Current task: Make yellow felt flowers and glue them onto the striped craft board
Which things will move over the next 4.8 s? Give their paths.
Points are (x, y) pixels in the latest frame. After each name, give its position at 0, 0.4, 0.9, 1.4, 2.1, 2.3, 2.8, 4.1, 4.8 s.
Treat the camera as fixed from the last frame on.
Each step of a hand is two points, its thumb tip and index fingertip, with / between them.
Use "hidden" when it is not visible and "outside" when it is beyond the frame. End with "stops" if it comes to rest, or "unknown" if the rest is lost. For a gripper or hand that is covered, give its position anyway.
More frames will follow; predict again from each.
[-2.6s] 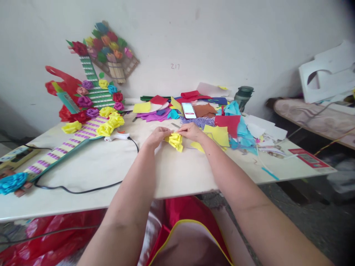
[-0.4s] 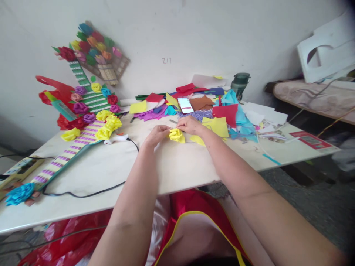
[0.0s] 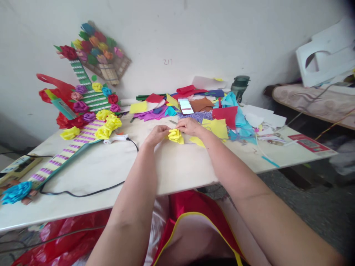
right hand: (178, 129)/(174, 130) (179, 129)/(176, 131) (180, 128)/(176, 130) (180, 130)/(178, 132) (179, 130)/(180, 134) (179, 130)/(178, 133) (180, 129)/(175, 130) (181, 131)/(179, 135) (181, 129)/(185, 132)

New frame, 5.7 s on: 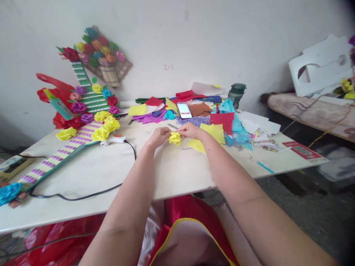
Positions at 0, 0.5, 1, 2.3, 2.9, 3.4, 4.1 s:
yellow felt flower: (175, 138) (174, 136) (173, 137) (173, 127) stops
left hand: (173, 134)/(172, 136) (172, 132)/(172, 136) (170, 134)/(170, 136) (174, 131)/(168, 116) (175, 129)/(169, 115) (174, 130)/(169, 118) (163, 123)/(162, 117)
right hand: (178, 134)/(175, 136) (179, 132)/(181, 137) (179, 133)/(181, 138) (179, 124)/(176, 124) (179, 124)/(175, 124) (178, 125)/(174, 123) (179, 125)/(177, 128)

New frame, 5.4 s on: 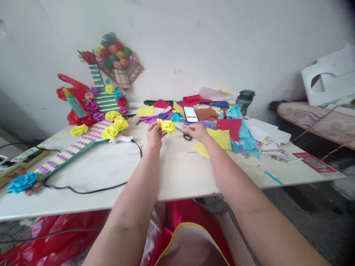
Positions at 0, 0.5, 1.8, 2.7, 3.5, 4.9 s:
yellow felt flower: (168, 127) (171, 125) (176, 135) (179, 140) (176, 143) (174, 140)
thin wooden stick: (184, 126) (184, 123) (183, 123) (180, 129) (178, 128) (175, 128)
left hand: (161, 124)/(159, 123) (165, 124)/(162, 124) (172, 126)/(175, 126) (177, 129)/(174, 134) (177, 134)/(178, 135) (175, 131)/(175, 132)
right hand: (184, 129)/(185, 132) (181, 130)/(182, 129) (186, 131)/(186, 133) (182, 131)/(185, 132) (179, 132)/(182, 134) (180, 131)/(174, 128)

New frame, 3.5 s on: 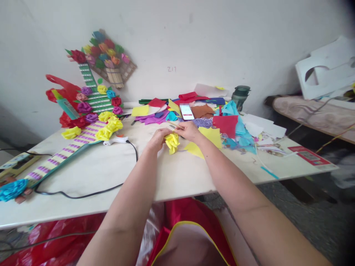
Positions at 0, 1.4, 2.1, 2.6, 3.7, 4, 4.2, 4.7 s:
right hand: (175, 131)/(178, 133) (175, 129)/(170, 127) (175, 131)/(169, 128) (175, 131)/(170, 128) (176, 131)/(171, 131) stops

